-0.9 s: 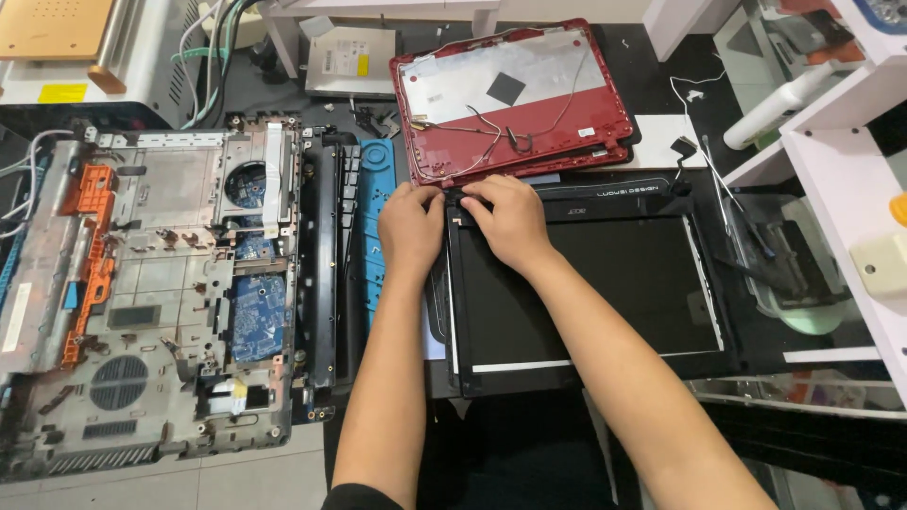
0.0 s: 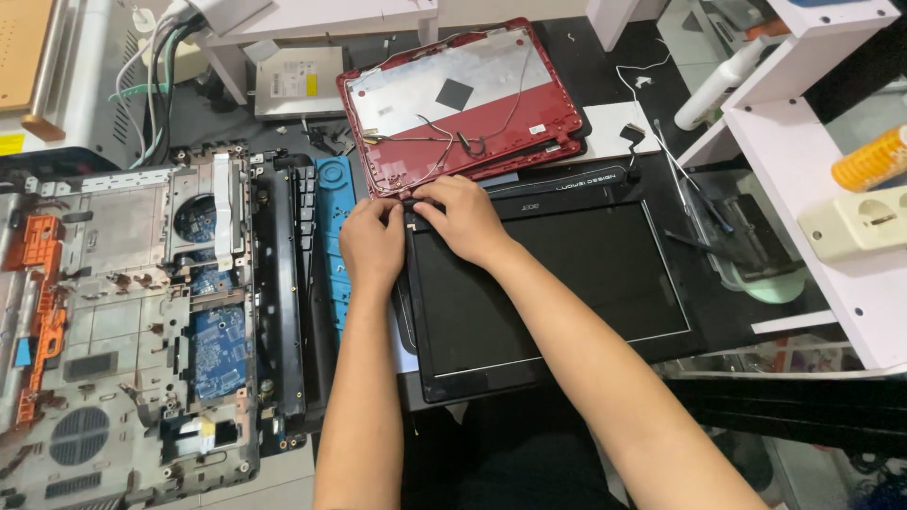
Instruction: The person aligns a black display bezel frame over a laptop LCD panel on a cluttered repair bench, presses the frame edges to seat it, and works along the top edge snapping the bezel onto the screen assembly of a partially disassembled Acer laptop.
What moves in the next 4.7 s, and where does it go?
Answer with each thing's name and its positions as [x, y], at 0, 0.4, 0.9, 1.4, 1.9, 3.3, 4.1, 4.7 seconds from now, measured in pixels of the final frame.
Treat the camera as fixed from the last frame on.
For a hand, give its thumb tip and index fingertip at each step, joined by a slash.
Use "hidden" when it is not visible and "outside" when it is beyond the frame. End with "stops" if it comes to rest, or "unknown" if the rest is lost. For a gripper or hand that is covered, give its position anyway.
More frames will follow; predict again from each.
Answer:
black display cable with connector: [632, 136] [632, 136] [632, 136] [604, 149] [594, 156] [594, 155] [608, 137] [651, 147]
thin white antenna wire: [628, 84] [628, 84] [628, 84] [622, 84] [623, 85] [625, 84] [603, 87] [607, 90]
right hand: [418, 207]/[420, 196] [417, 208]/[419, 193] [651, 149]/[665, 149] [627, 163]/[631, 158] [617, 166]/[620, 161] [621, 165]/[625, 159] [623, 156]/[630, 153] [642, 170]/[653, 168]

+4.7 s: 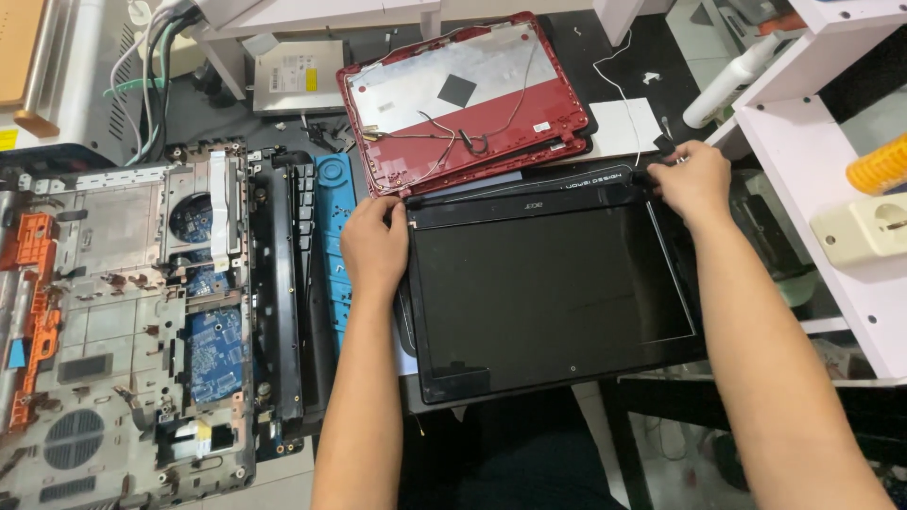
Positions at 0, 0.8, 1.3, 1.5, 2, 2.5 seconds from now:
left hand: [400, 205]/[398, 204] [396, 205]/[394, 199] [394, 202]/[393, 194] [398, 190]/[397, 179] [393, 185]/[392, 179] [432, 186]/[425, 180]
right hand: [652, 169]/[664, 167] [636, 154]/[640, 151] [464, 245]/[461, 209] [465, 244]/[461, 211] [461, 238]/[458, 214] [460, 224]/[459, 203]

